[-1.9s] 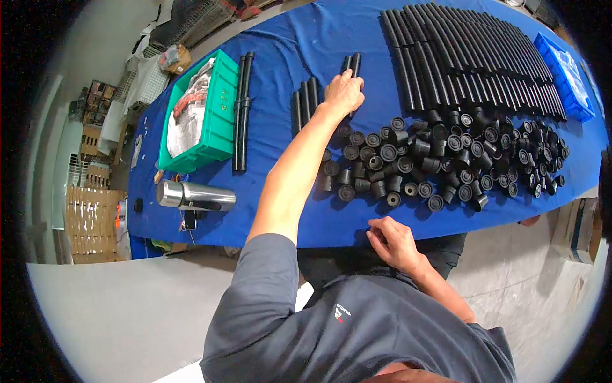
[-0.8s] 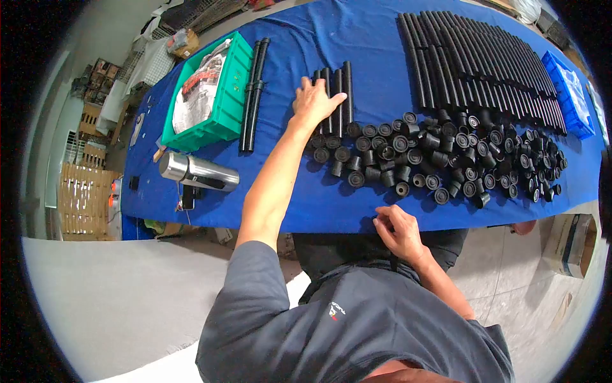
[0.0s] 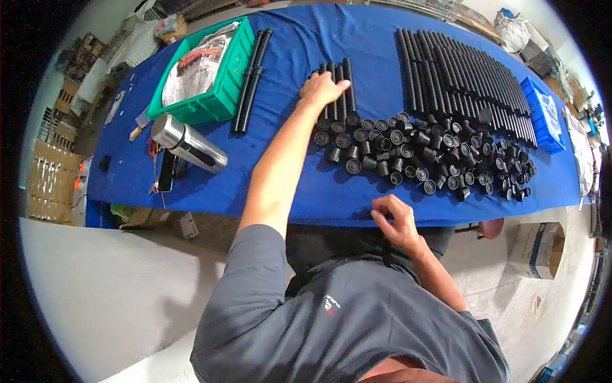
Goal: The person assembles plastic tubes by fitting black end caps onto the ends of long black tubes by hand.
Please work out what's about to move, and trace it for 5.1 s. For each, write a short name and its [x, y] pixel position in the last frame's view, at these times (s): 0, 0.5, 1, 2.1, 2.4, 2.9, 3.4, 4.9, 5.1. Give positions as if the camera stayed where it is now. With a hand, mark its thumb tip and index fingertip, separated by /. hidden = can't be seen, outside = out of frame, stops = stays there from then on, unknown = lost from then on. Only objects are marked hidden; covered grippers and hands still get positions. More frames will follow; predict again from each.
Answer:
black plastic tube: [313, 98] [313, 98] [313, 98] [313, 98] [313, 98] [313, 98] [312, 100] [349, 194] [355, 189]
black end cap: hidden hidden hidden [436, 149] [429, 152] [418, 186] [406, 198] stops
left hand: [348, 83]/[326, 77] [310, 112]/[309, 102] [304, 116]/[303, 108] [307, 119]/[303, 112] [304, 119]/[301, 111] [303, 119]/[299, 111] [310, 107]/[297, 94] [336, 191]/[328, 185] [336, 195]/[327, 166]
right hand: [375, 217]/[375, 208] [372, 230]/[373, 216] [389, 202]/[393, 195] [439, 163]/[446, 153] [428, 162]/[433, 149] [416, 196]/[420, 179] [399, 208]/[414, 180] [363, 209]/[360, 182] [368, 205]/[362, 184]

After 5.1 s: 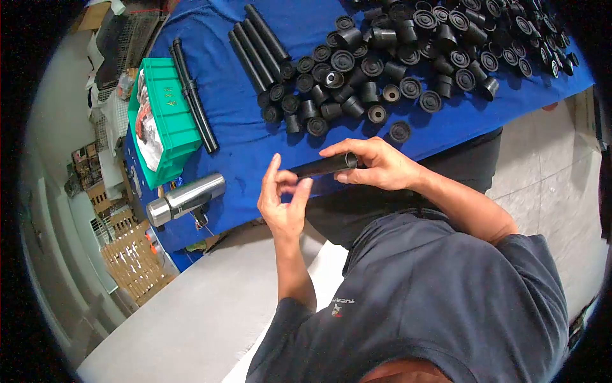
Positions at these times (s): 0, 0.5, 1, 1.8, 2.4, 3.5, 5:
black plastic tube: [317, 168] [321, 169] [282, 182] [304, 171] [315, 168] [288, 173] [283, 163]
black end cap: [399, 132] [399, 132] [399, 132] [399, 132] [399, 132] [390, 146] [343, 155]
left hand: [307, 179]/[278, 156] [318, 186]/[313, 165] [302, 194]/[290, 170] [317, 179]/[299, 168] [316, 181]/[301, 163] [312, 176]/[304, 157] [306, 164]/[303, 150]
right hand: [342, 179]/[322, 156] [341, 172]/[320, 147] [339, 202]/[320, 162] [343, 178]/[321, 158] [342, 179]/[324, 156] [386, 156]/[387, 128] [341, 172]/[334, 146]

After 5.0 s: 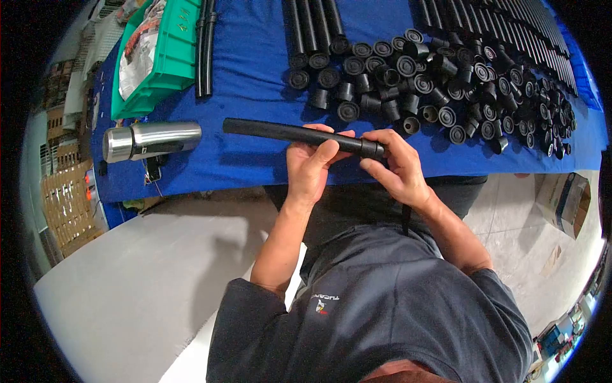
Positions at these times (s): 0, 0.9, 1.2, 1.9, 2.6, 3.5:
black plastic tube: [300, 135] [311, 147] [313, 147] [312, 149] [310, 148] [298, 139]
black end cap: [373, 150] [382, 154] [384, 156] [384, 157] [382, 158] [369, 153]
left hand: [332, 144]/[328, 129] [313, 150]/[309, 129] [314, 153]/[308, 132] [314, 154]/[310, 134] [316, 155]/[306, 135] [296, 143]/[295, 125]
right hand: [363, 166]/[366, 138] [364, 167]/[371, 141] [363, 170]/[367, 145] [363, 168]/[369, 147] [359, 166]/[365, 151] [346, 160]/[355, 144]

